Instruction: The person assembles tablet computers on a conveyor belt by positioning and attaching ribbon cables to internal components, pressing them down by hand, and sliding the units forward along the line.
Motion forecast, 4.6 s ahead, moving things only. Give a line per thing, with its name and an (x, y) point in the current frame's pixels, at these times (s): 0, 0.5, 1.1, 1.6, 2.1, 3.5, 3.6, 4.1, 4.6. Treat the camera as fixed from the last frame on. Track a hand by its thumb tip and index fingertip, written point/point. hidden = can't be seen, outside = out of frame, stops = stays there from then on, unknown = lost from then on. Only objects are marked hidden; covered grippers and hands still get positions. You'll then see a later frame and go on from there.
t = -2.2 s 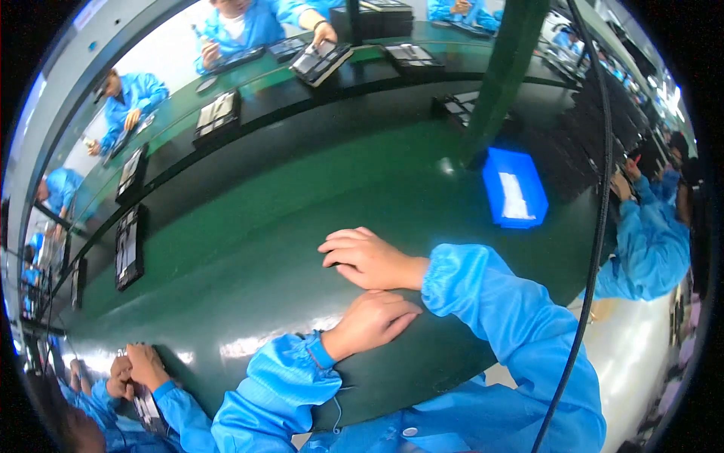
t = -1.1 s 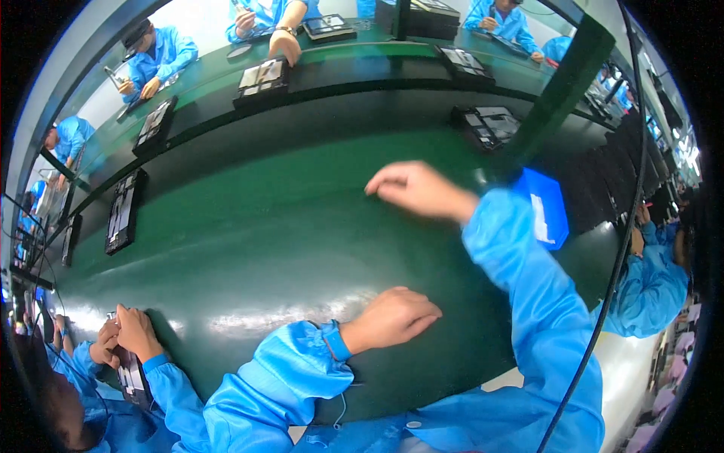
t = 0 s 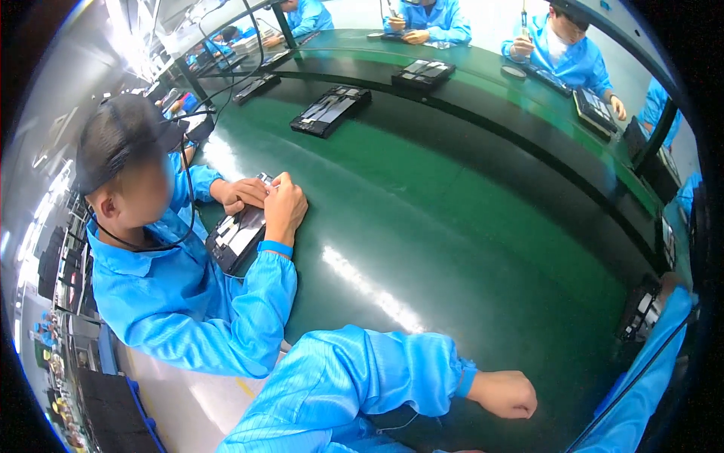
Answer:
open tablet assembly with ribbon cables: (641, 314) (636, 238) (545, 354) (547, 361) stops
left hand: (525, 416)/(523, 415) (541, 388)/(544, 388) (485, 402)/(507, 352) (527, 377)/(548, 356) (511, 393)/(520, 396) (534, 363)/(537, 356) (535, 360)/(540, 353) (537, 347)/(558, 328) (526, 380)/(543, 386)
right hand: (652, 290)/(653, 279) (659, 242)/(664, 221) (573, 352)/(579, 334) (559, 379)/(563, 369) (533, 394)/(539, 386) (519, 421)/(527, 403) (529, 406)/(538, 387) (539, 405)/(541, 385) (512, 424)/(520, 415)

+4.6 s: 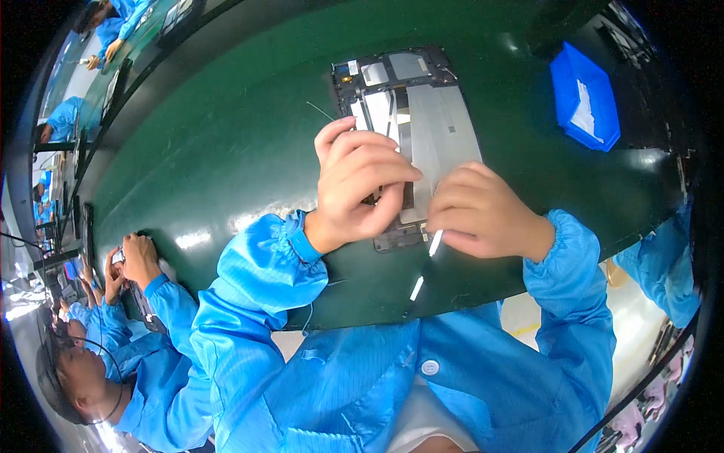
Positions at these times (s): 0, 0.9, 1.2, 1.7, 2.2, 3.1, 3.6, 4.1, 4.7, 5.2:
open tablet assembly with ribbon cables: (407, 142) (407, 142) (407, 142) (407, 142) (407, 142) (407, 142) (407, 142) (407, 142) (405, 139) (353, 15)
left hand: (396, 187)/(419, 180) (427, 231)/(442, 232) (437, 161)/(436, 158) (429, 161)/(429, 157) (433, 159)/(427, 154) (433, 159)/(422, 152) (431, 160)/(421, 153) (427, 151)/(423, 102) (385, 167)/(342, 121) (386, 147)/(340, 100)
right hand: (445, 236)/(437, 224) (479, 149)/(478, 144) (598, 112)/(599, 100) (455, 221)/(453, 209) (460, 216)/(457, 206) (458, 214)/(459, 206) (457, 214)/(458, 207) (453, 228)/(452, 194) (473, 162)/(483, 116) (409, 2)/outside

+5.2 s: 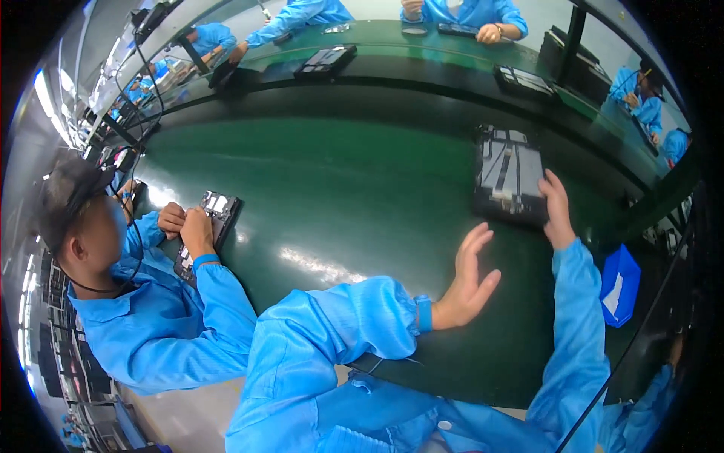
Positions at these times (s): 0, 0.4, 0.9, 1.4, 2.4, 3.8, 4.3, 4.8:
open tablet assembly with ribbon cables: (510, 173) (488, 143) stops
left hand: (494, 274)/(486, 230) (499, 271)/(502, 243) (513, 295)/(514, 296) (509, 300)/(511, 299) (508, 300)/(509, 299) (539, 302)/(539, 302) (548, 305)/(547, 305) (554, 307)/(554, 306)
right hand: (541, 180)/(546, 171) (518, 227)/(516, 208) (505, 295)/(501, 264) (500, 300)/(497, 272) (502, 302)/(498, 274) (534, 303)/(532, 277) (545, 306)/(544, 282) (553, 309)/(552, 284)

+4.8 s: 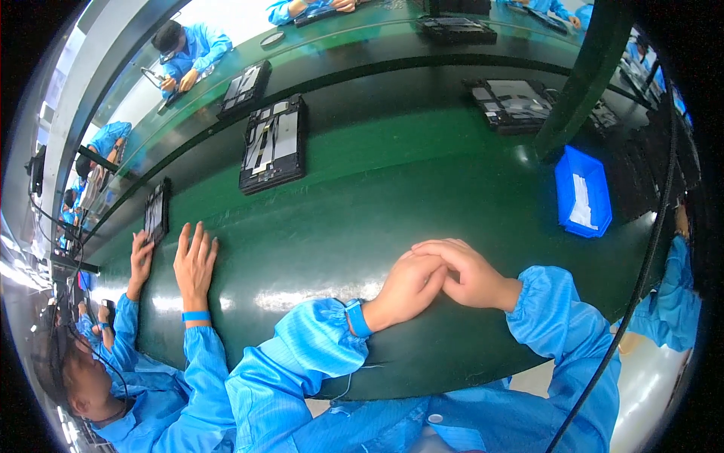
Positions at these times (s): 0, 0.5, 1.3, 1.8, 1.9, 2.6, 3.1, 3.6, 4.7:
open tablet assembly with ribbon cables: (511, 104) (511, 104) (497, 126) (472, 102) (478, 96) (456, 252) (469, 241) stops
left hand: (444, 271)/(446, 269) (451, 274)/(458, 270) (460, 277)/(468, 273) (460, 264)/(466, 260) (461, 261)/(468, 247) (449, 339)/(413, 272) (441, 290)/(451, 290) (452, 302)/(458, 302) (463, 252)/(459, 247)
right hand: (441, 275)/(420, 250) (456, 245)/(436, 228) (507, 107)/(495, 97) (492, 81)/(473, 61) (487, 71)/(472, 47) (491, 227)/(490, 200) (477, 272)/(472, 261) (469, 289)/(467, 282) (498, 305)/(481, 282)

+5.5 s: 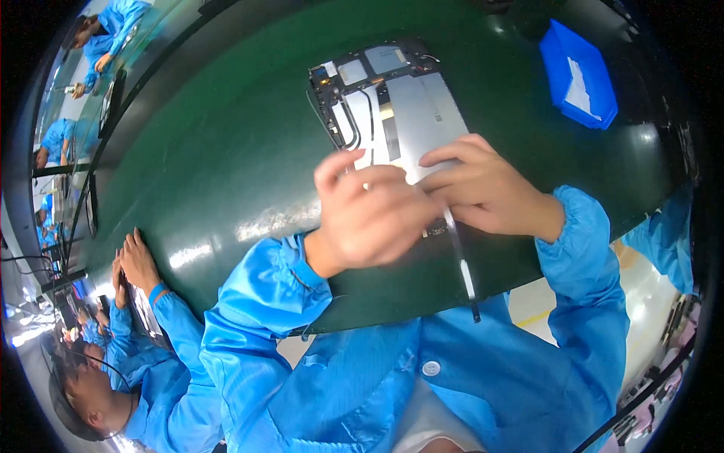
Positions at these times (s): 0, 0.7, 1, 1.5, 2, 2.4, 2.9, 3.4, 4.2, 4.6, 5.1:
open tablet assembly with ribbon cables: (394, 134) (394, 134) (394, 134) (394, 134) (394, 134) (394, 134) (394, 134) (394, 134) (340, 112) (209, 56) (187, 68)
open tablet assembly with ribbon cables: hidden hidden hidden hidden hidden hidden hidden hidden outside outside (375, 13)
left hand: (413, 198)/(424, 194) (433, 233)/(454, 229) (431, 171)/(430, 168) (429, 143)/(419, 141) (425, 148)/(410, 145) (426, 148)/(408, 146) (426, 151)/(406, 148) (422, 148)/(411, 140) (334, 182)/(277, 136) (397, 194)/(405, 158) (406, 179)/(418, 148)
right hand: (453, 210)/(435, 206) (455, 187)/(454, 179) (600, 80)/(600, 71) (458, 200)/(454, 189) (451, 199)/(448, 189) (452, 199)/(451, 189) (452, 202)/(452, 192) (444, 226)/(442, 202) (426, 107)/(420, 62) (245, 20)/(240, 17) outside

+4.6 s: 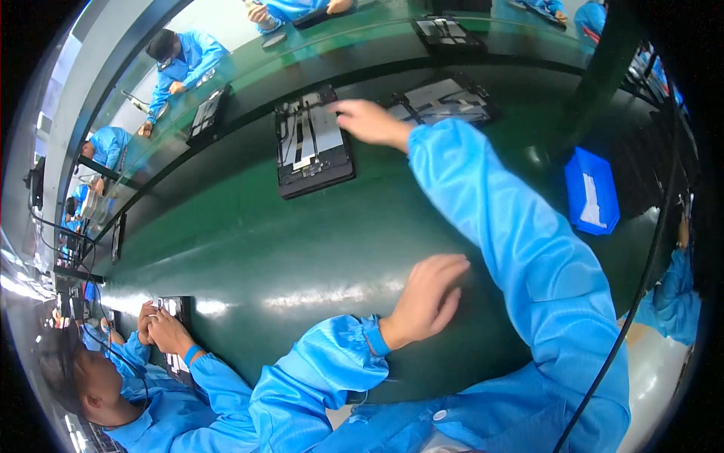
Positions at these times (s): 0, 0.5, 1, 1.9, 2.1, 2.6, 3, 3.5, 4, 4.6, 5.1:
open tablet assembly with ribbon cables: (313, 143) (300, 151) stops
open tablet assembly with ribbon cables: (441, 104) (444, 133) (472, 126) (475, 244) (473, 235) stops
left hand: (457, 296)/(469, 271) (463, 285)/(476, 263) (462, 262)/(451, 226) (486, 329)/(468, 263) (481, 296)/(466, 244) (483, 294)/(490, 295) (483, 300)/(484, 305) (483, 313)/(489, 314) (485, 239)/(486, 232) (469, 234)/(468, 210) (488, 247)/(484, 227)
right hand: (342, 116)/(335, 108) (437, 107)/(441, 96) (494, 94)/(487, 75) (517, 261)/(530, 214) (522, 250)/(528, 209) (499, 290)/(501, 273) (497, 277)/(501, 271) (512, 230)/(515, 224) (578, 178)/(576, 163) (504, 268)/(488, 249) (512, 263)/(517, 260)

